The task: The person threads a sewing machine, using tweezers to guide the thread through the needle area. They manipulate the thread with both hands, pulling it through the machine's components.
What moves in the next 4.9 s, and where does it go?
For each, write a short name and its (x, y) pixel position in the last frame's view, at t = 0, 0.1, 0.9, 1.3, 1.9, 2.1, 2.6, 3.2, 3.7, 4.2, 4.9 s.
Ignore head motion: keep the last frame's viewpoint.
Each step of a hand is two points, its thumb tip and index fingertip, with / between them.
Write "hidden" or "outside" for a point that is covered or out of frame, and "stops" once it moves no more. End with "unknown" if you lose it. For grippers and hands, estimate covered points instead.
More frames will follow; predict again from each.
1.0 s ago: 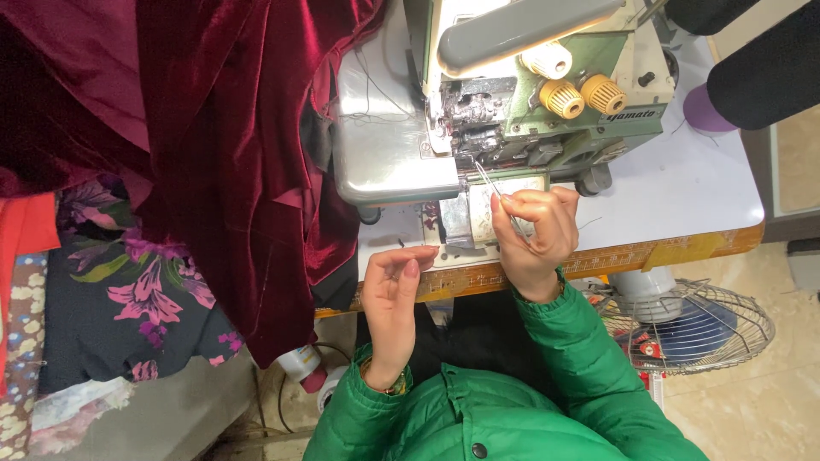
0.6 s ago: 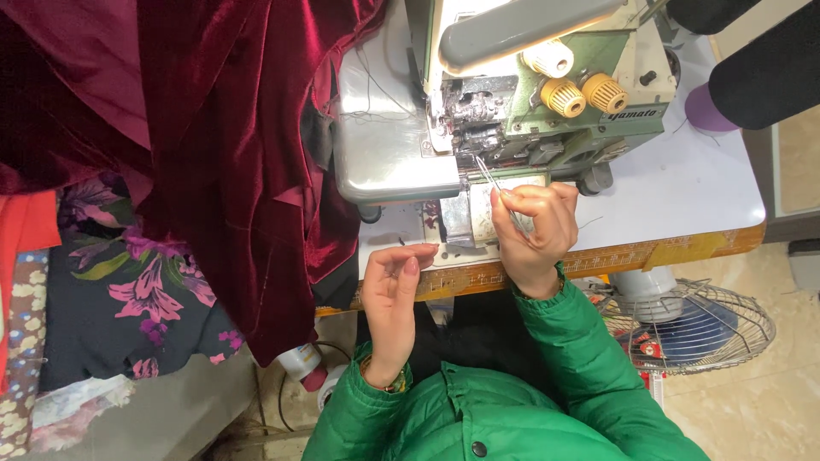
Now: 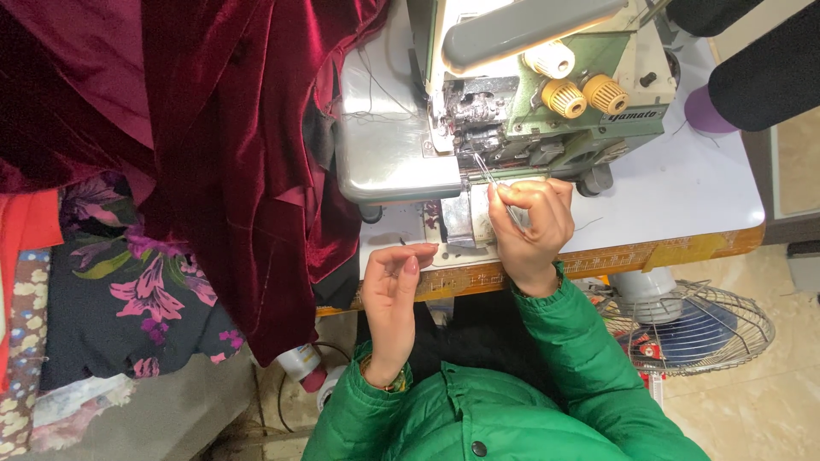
metal tweezers: (501, 195) (500, 192) (497, 184) (506, 186) (500, 170) (499, 170) (503, 172) (508, 169) (511, 171) (510, 169) (527, 176)
right hand: (491, 183)/(497, 194) (490, 182)/(497, 192) (486, 173)/(493, 183) (492, 173)/(503, 184) (484, 151)/(494, 162) (485, 151)/(493, 161) (488, 152)/(499, 165) (494, 150)/(503, 163) (496, 152)/(505, 168) (495, 149)/(503, 162) (515, 155)/(523, 172)

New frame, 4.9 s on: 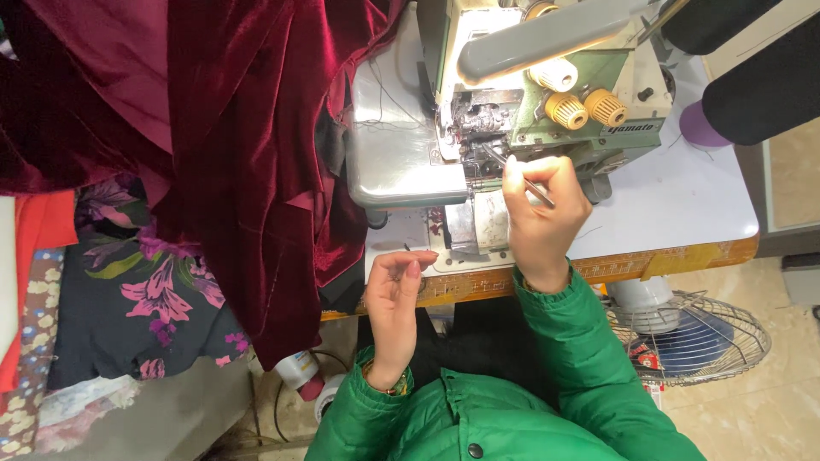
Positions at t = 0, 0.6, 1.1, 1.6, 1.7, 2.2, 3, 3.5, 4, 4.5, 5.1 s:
metal tweezers: (524, 182) (521, 167) (496, 157) (506, 159) (514, 163) (528, 170) (513, 155) (524, 166) (670, 210) (657, 198) (657, 198)
left hand: (414, 265)/(418, 263) (418, 262)/(423, 263) (415, 262)/(421, 261) (416, 262)/(421, 261) (416, 263)/(421, 261) (417, 263)/(423, 262) (412, 265)/(417, 264) (412, 264)/(417, 263) (440, 267)/(447, 264) (562, 305)/(567, 301) (616, 301)/(621, 297)
right hand: (513, 161)/(520, 178) (500, 152)/(512, 158) (477, 139)/(491, 152) (490, 141)/(500, 158) (494, 145)/(505, 163) (505, 155)/(523, 164) (493, 136)/(513, 149) (514, 150)/(534, 168) (670, 205)/(664, 196) (713, 248)/(745, 241) (700, 256)/(675, 248)

